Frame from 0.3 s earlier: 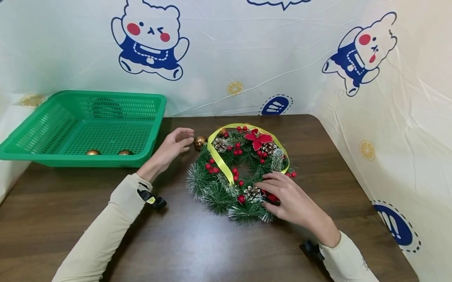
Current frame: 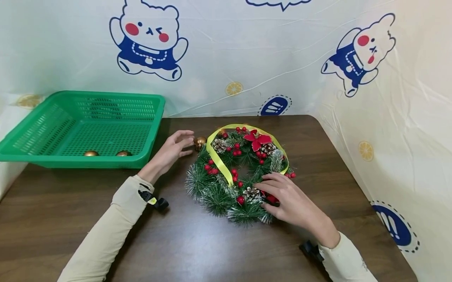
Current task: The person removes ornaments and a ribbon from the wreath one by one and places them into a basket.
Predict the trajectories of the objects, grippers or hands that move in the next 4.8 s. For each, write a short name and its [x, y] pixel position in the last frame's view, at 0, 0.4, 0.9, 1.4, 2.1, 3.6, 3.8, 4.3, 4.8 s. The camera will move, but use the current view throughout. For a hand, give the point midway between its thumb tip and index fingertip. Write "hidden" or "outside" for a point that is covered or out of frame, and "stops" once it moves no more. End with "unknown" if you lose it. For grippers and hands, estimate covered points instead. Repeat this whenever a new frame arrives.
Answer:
shiny bronze ball ornament: [200, 143] [200, 145] [200, 143] [198, 144] [196, 142] [193, 132] [193, 131] [193, 129] [189, 125]
left hand: [186, 136] [188, 140] [189, 141] [191, 143] [188, 140] [185, 129] [185, 128] [184, 125] [180, 121]

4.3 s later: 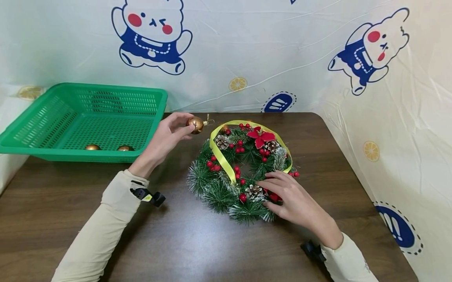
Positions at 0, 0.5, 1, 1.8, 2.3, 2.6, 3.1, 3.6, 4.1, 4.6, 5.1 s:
shiny bronze ball ornament: [196, 125] [192, 121] [182, 119] [152, 120] [123, 119] [110, 116] [101, 116] [102, 119] [105, 120] [107, 120] [110, 125]
left hand: [187, 121] [183, 117] [174, 113] [144, 113] [116, 112] [103, 110] [93, 111] [93, 115] stops

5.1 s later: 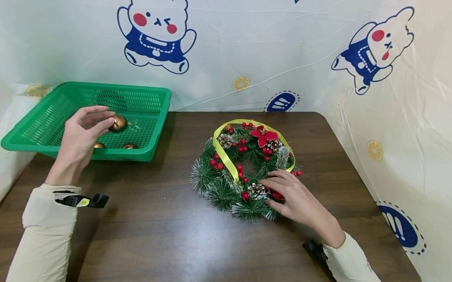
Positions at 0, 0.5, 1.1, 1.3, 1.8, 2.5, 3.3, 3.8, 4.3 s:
shiny bronze ball ornament: [118, 123] [148, 115] stops
left hand: [102, 115] [102, 114] [103, 114] [106, 113] [124, 112] [159, 117] [198, 125] [203, 126] [205, 127]
right hand: [255, 193] [256, 193] [256, 193] [256, 193] [256, 193] [256, 198] [258, 200] stops

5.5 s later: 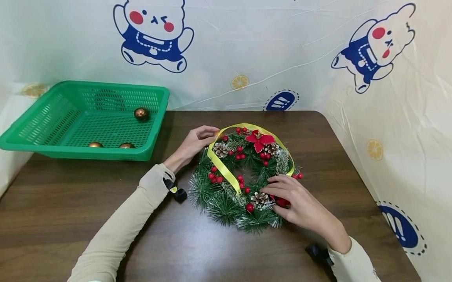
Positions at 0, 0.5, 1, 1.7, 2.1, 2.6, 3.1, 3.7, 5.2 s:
glittery gold ball ornament: [216, 134] [214, 130] [214, 128] [217, 127] [216, 127] [214, 126] [209, 123] [199, 116] [177, 105]
left hand: [211, 134] [208, 130] [207, 127] [209, 127] [209, 126] [207, 125] [202, 121] [193, 115] [168, 101]

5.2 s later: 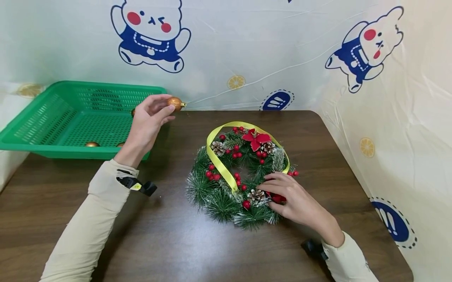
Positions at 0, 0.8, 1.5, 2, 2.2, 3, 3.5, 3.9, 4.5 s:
glittery gold ball ornament: [174, 104] [142, 104] [113, 107] [101, 107] [100, 109] [106, 113] [106, 114] [150, 116] [150, 116]
left hand: [166, 101] [133, 100] [104, 105] [93, 106] [91, 107] [97, 112] stops

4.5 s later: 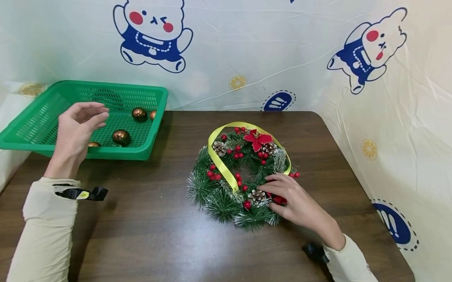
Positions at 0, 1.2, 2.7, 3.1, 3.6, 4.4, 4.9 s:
left hand: [97, 110] [123, 108] [190, 126] [198, 127] [199, 129] [205, 132] [206, 134]

